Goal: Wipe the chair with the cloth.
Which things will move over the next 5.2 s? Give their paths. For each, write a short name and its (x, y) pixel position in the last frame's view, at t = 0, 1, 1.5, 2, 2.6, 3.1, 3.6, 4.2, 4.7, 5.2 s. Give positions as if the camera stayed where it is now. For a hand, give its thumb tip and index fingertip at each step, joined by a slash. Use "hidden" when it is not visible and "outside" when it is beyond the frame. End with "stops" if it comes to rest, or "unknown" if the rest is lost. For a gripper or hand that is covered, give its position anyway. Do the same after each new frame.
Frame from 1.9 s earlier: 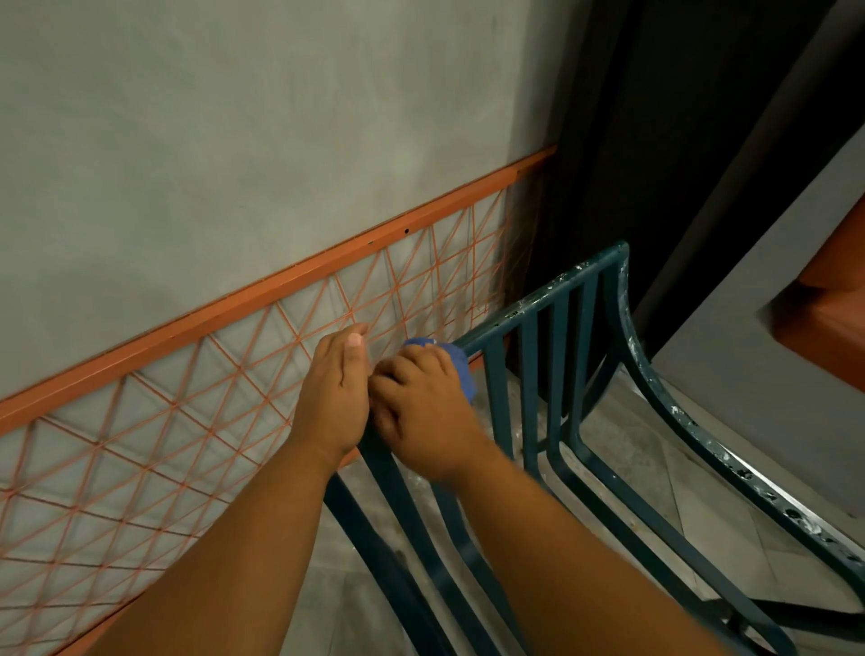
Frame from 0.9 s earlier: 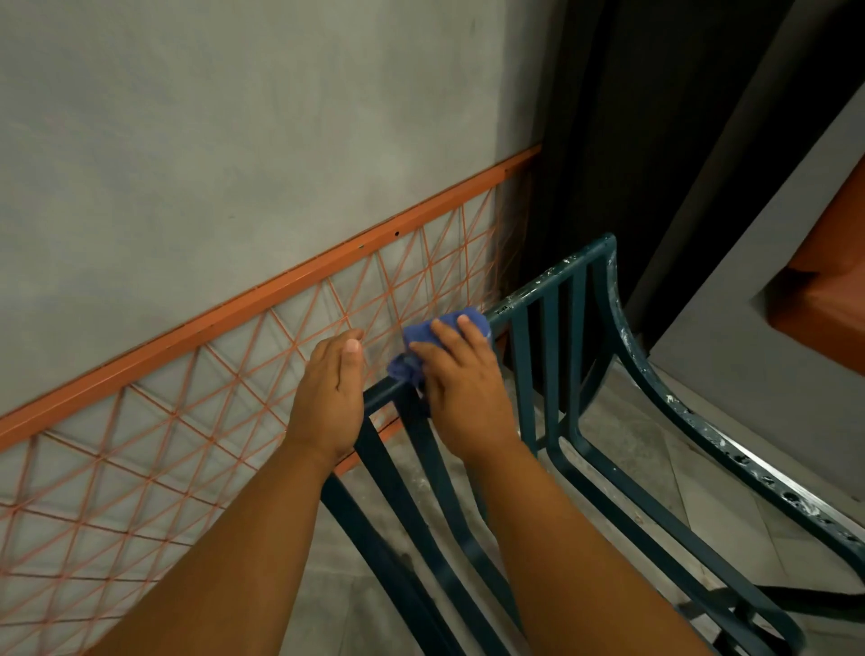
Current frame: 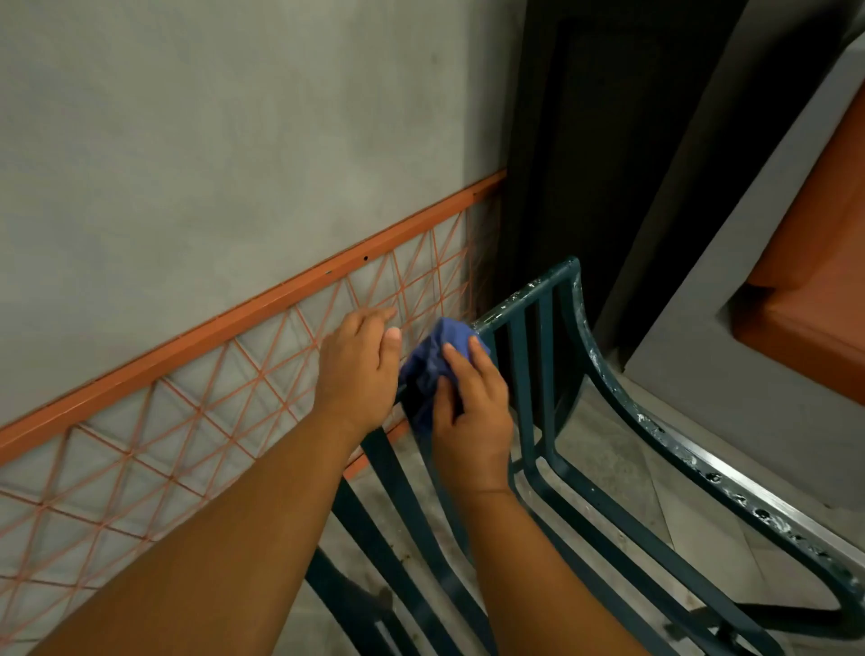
blue cloth: (438, 357) (467, 321) (488, 303) (506, 297) (496, 306) (505, 296) (524, 280) (514, 295) (517, 293) (545, 267)
left hand: (391, 324)/(392, 314) (415, 319)/(414, 307) (418, 321)/(415, 310) (424, 338)/(427, 335) (435, 338)/(434, 333) (463, 328)/(460, 330) (467, 325)/(453, 336) (466, 324)/(454, 335) (467, 323)/(456, 334) (470, 327)/(474, 313)
right hand: (441, 381)/(447, 344) (445, 351)/(432, 336) (453, 326)/(446, 325) (471, 310)/(465, 303) (484, 332)/(475, 308) (495, 320)/(484, 301) (504, 299)/(497, 293) (493, 316)/(480, 303) (508, 315)/(498, 296) (529, 281)/(522, 271)

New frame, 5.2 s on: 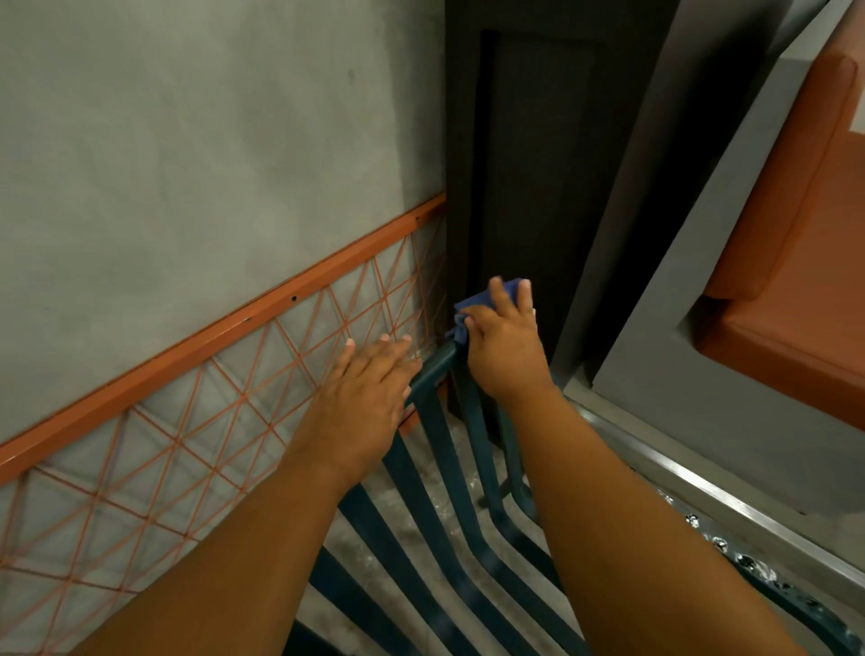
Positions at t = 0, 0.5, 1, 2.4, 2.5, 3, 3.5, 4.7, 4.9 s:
blue cloth: (488, 304) (499, 295) (519, 311) (499, 297) (516, 297) (499, 308) (522, 303) (527, 317) (529, 331)
left hand: (401, 387)/(409, 366) (409, 392)/(407, 366) (409, 393)/(408, 369) (449, 364)/(441, 351) (462, 361)/(456, 339) (457, 356)/(461, 333) (453, 357)/(458, 337) stops
right hand: (471, 322)/(464, 309) (455, 315)/(455, 326) (457, 318)/(453, 323) (476, 311)/(476, 296) (470, 307)/(466, 303) (510, 274)/(504, 275) (524, 315)/(534, 292) (524, 343)/(538, 310) (523, 377)/(537, 321)

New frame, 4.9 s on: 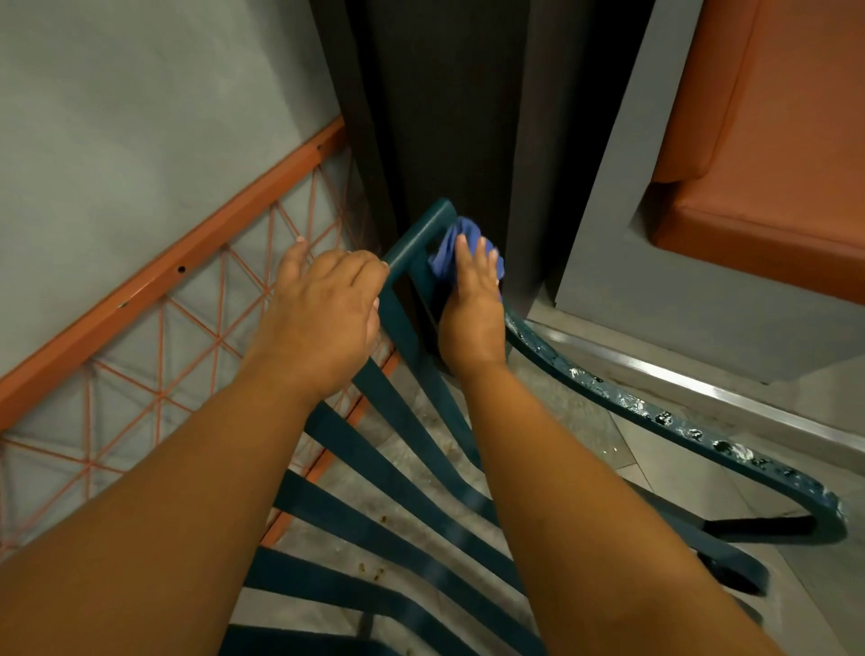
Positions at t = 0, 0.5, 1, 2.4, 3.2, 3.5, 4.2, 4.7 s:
blue cloth: (462, 252) (502, 299) (515, 316) (484, 298) (449, 328) (440, 353) (486, 293) (525, 326)
left hand: (365, 302)/(371, 276) (364, 301)/(371, 273) (366, 299)/(371, 274) (366, 302)/(373, 276) (367, 299)/(372, 274) (366, 299)/(373, 272) (377, 287)/(375, 270) (417, 250)/(420, 220)
right hand: (465, 306)/(469, 237) (495, 336)/(512, 273) (499, 342)/(518, 284) (479, 278)/(481, 282) (452, 358)/(455, 319) (426, 385)/(425, 333) (472, 284)/(486, 256) (510, 345)/(502, 301)

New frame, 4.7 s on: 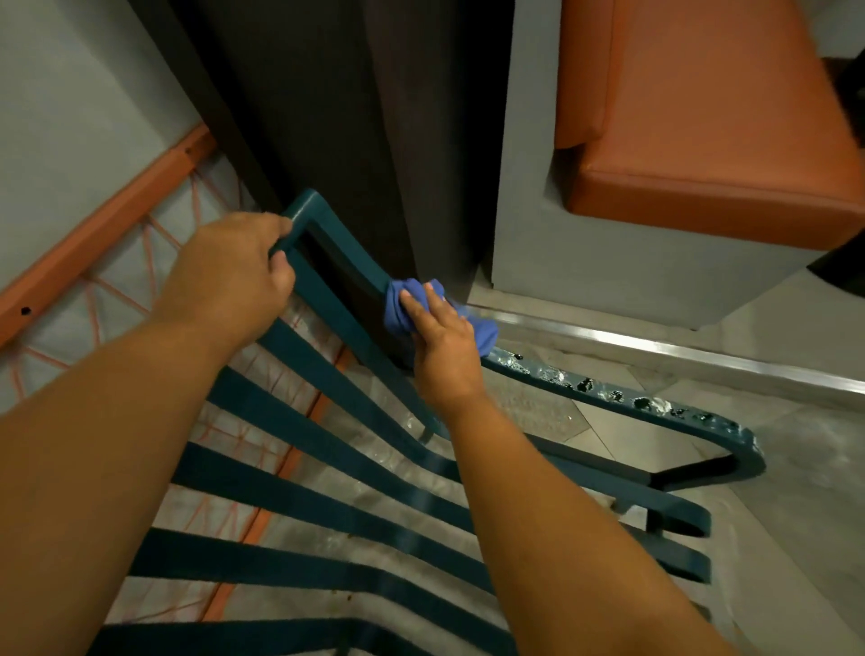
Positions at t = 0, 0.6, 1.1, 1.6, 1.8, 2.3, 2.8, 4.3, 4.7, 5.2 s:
blue cloth: (432, 314) (506, 355) (487, 341) (512, 353) (524, 356) (546, 371) (590, 384) (602, 391) (584, 383) (628, 398)
left hand: (279, 249)/(280, 215) (277, 249)/(283, 215) (342, 293)/(351, 234) (424, 377)/(454, 318) (427, 383)/(458, 321) (427, 394)/(476, 331) (425, 396)/(479, 333) (444, 396)/(490, 335) stops
right hand: (421, 336)/(404, 291) (481, 369)/(482, 322) (480, 372)/(466, 306) (506, 381)/(483, 324) (506, 383)/(487, 322) (543, 403)/(514, 343) (582, 404)/(568, 350) (614, 417)/(581, 359) (573, 411)/(562, 356) (645, 432)/(612, 357)

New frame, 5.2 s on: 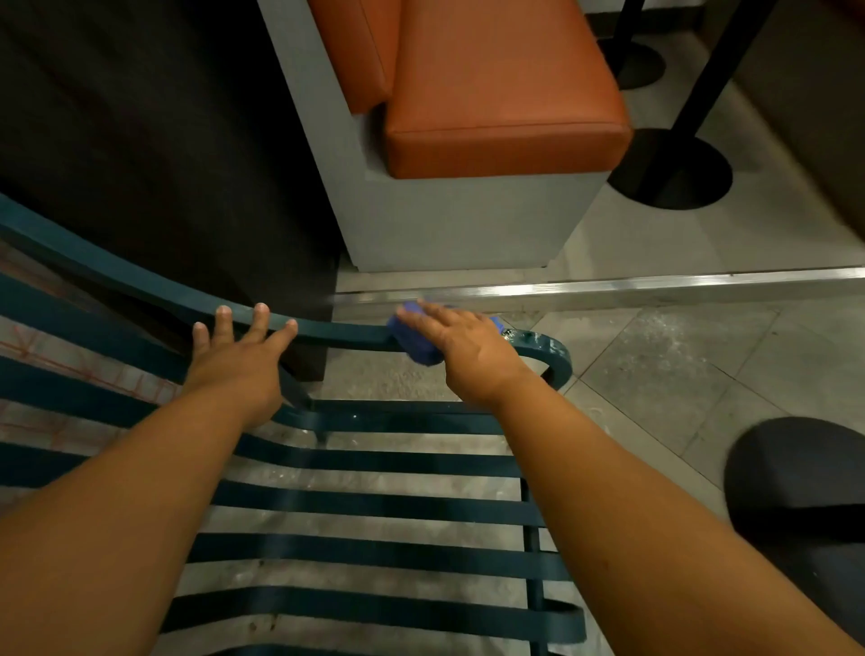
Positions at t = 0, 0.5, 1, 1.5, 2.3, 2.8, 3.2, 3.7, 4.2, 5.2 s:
blue cloth: (430, 334) (449, 349) (490, 348) (501, 337) (457, 332) (484, 337) (519, 336) (541, 327) (537, 341) (567, 363)
left hand: (256, 384)/(291, 310) (368, 386)/(403, 314) (374, 392)/(407, 315) (371, 392)/(406, 316) (370, 391)/(407, 318) (373, 394)/(408, 317) (372, 396)/(408, 317) (425, 384)/(469, 316) (422, 386)/(467, 314) (431, 387)/(471, 312)
right hand: (454, 362)/(403, 299) (446, 374)/(420, 316) (496, 366)/(478, 313) (493, 347)/(494, 305) (461, 331)/(468, 328) (462, 349)/(460, 309) (499, 338)/(508, 311) (542, 328)/(533, 327) (544, 323)/(532, 340) (563, 353)/(557, 344)

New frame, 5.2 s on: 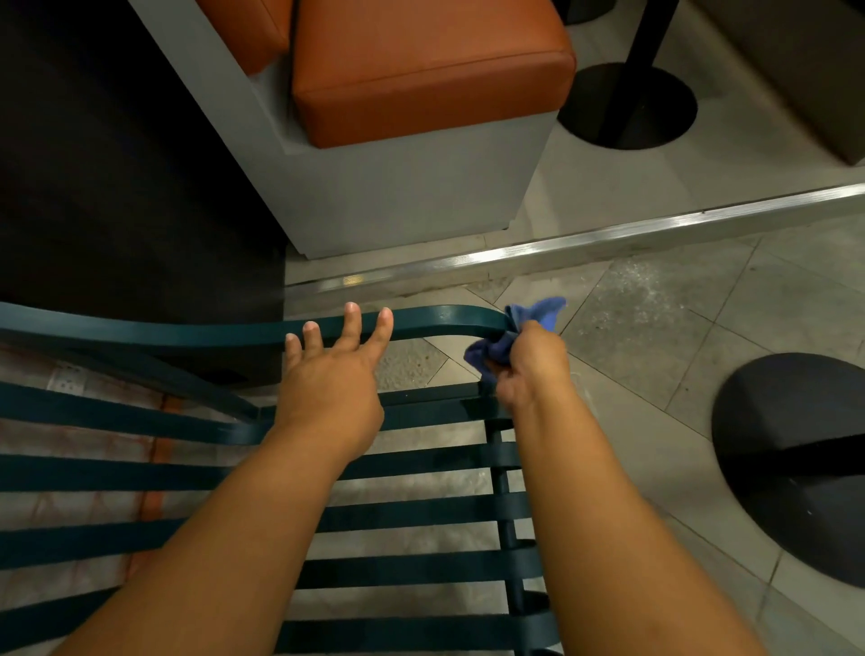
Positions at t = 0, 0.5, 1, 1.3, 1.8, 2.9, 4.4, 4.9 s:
blue cloth: (514, 335) (479, 312) (470, 316) (508, 359) (459, 350) (275, 439) outside outside
left hand: (352, 387)/(386, 292) (351, 392)/(384, 294) (355, 391)/(386, 294) (346, 392)/(383, 294) (338, 462)/(339, 357) (249, 592)/(250, 520) (186, 584)/(159, 533) (177, 620)/(133, 562)
right hand: (509, 325)/(500, 315) (452, 328)/(477, 293) (473, 309)/(462, 296) (526, 330)/(500, 346) (460, 367)/(450, 351) (281, 482)/(252, 438) outside outside

